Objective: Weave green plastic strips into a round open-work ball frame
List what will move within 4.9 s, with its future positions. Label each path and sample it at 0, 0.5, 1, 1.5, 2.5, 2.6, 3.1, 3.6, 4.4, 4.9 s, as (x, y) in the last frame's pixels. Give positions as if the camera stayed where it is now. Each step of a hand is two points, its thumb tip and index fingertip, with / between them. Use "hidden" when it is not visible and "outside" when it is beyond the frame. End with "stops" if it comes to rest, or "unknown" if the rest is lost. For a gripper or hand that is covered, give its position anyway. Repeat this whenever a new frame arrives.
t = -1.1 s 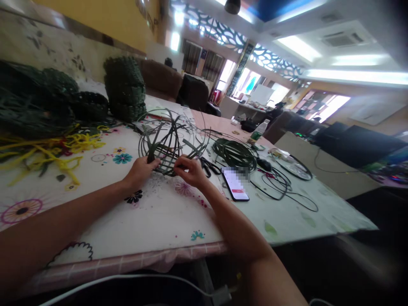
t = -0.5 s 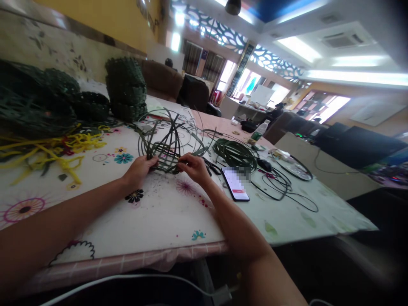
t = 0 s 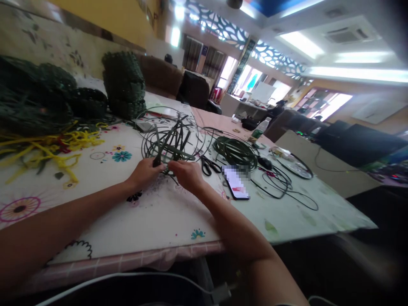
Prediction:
left hand: (166, 165)/(163, 170) (172, 169)/(170, 168) (165, 160)/(163, 158) (155, 149)/(152, 153) (155, 152)/(150, 150) (154, 150)/(148, 148) (170, 164)/(167, 161) (171, 168)/(168, 166) (168, 159)/(169, 159) (166, 163)/(165, 168)
right hand: (173, 166)/(169, 168) (170, 162)/(169, 159) (168, 163)/(172, 163) (176, 161)/(183, 168) (172, 163)/(177, 169) (173, 162)/(178, 169) (169, 162)/(170, 167) (173, 159)/(173, 163) (174, 160)/(174, 165) (175, 160)/(168, 155)

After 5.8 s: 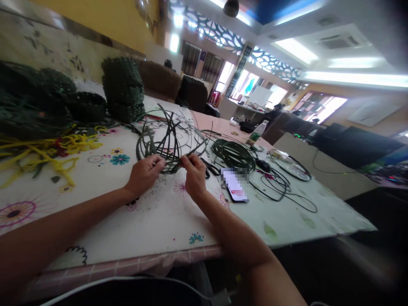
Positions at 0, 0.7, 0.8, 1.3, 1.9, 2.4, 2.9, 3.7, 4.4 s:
left hand: (165, 161)/(163, 168) (167, 168)/(165, 172) (166, 168)/(164, 172) (163, 162)/(167, 157) (165, 164)/(163, 167) (145, 147)/(147, 139) (147, 148)/(147, 140) (153, 152)/(150, 139) (161, 164)/(160, 157)
right hand: (182, 156)/(183, 163) (169, 166)/(167, 169) (168, 172)/(165, 169) (171, 171)/(169, 170) (168, 171)/(165, 169) (182, 159)/(179, 161) (186, 155)/(184, 155) (184, 155)/(180, 157) (175, 161)/(171, 163)

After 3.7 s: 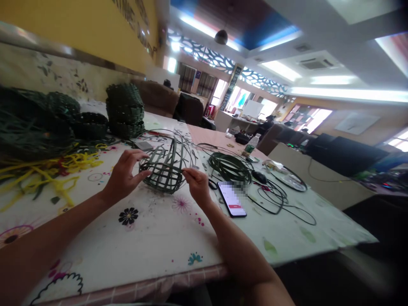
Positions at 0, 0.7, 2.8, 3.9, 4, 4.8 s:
green plastic strip woven ball frame: (165, 168) (164, 160) (157, 167) stops
left hand: (153, 171)/(150, 158) (160, 181)/(160, 175) unknown
right hand: (183, 172)/(179, 174) (174, 178)/(170, 180) (181, 163)/(180, 162) (179, 167)/(178, 166) (178, 168)/(177, 167) (173, 169)/(170, 169)

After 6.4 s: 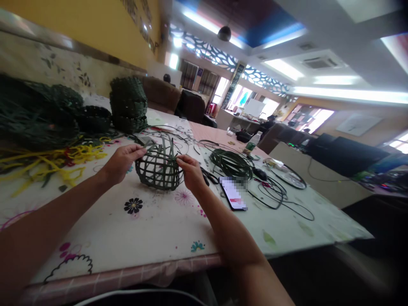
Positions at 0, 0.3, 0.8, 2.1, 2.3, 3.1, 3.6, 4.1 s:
green plastic strip woven ball frame: (159, 167) (161, 167) (162, 168) (166, 160) (165, 162) (167, 156) stops
left hand: (148, 152)/(146, 156) (150, 153)/(147, 157) (153, 156)/(150, 158) (154, 178)/(150, 178) (151, 177)/(149, 177) (171, 186)/(176, 183) (171, 181)/(170, 177) (168, 177)/(168, 176)
right hand: (177, 161)/(176, 160) (178, 160)/(177, 159) (179, 158)/(180, 159) (178, 181)/(175, 184) (177, 186)/(172, 189) (173, 181)/(171, 187) (173, 179)/(170, 182) (177, 178)/(178, 177)

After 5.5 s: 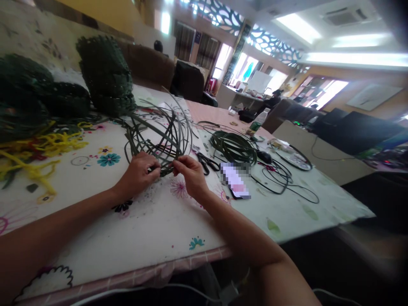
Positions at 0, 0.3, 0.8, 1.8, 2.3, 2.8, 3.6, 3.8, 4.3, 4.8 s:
left hand: (159, 167)/(160, 171) (164, 174)/(164, 178) (167, 169)/(155, 178) (161, 168)/(156, 164) (164, 173)/(158, 173) (162, 169)/(159, 169) (160, 170)/(151, 171) (160, 171)/(152, 172) (158, 170)/(157, 170) (156, 172)/(155, 174)
right hand: (173, 162)/(174, 163) (166, 168)/(163, 170) (162, 173)/(161, 171) (161, 173)/(163, 177) (164, 170)/(165, 173) (169, 167)/(167, 172) (169, 170)/(165, 166) (163, 173)/(161, 169) (163, 172)/(162, 172) (163, 174)/(163, 176)

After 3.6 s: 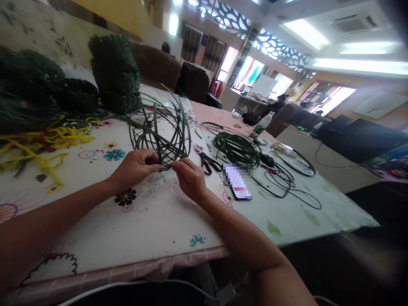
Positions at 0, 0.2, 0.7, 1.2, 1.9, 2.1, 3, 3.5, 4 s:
left hand: (164, 166)/(156, 167) (164, 167)/(156, 168) (162, 166)/(161, 167) (161, 169)/(159, 170) (161, 171)/(160, 173) (163, 168)/(164, 167) (163, 161)/(160, 149) (162, 163)/(165, 162) (161, 169)/(164, 164)
right hand: (173, 167)/(169, 163) (167, 170)/(165, 166) (167, 168)/(166, 169) (167, 170)/(167, 173) (166, 171)/(164, 172) (165, 170)/(164, 173) (164, 169)/(163, 169) (165, 169)/(168, 173) (166, 169)/(168, 174)

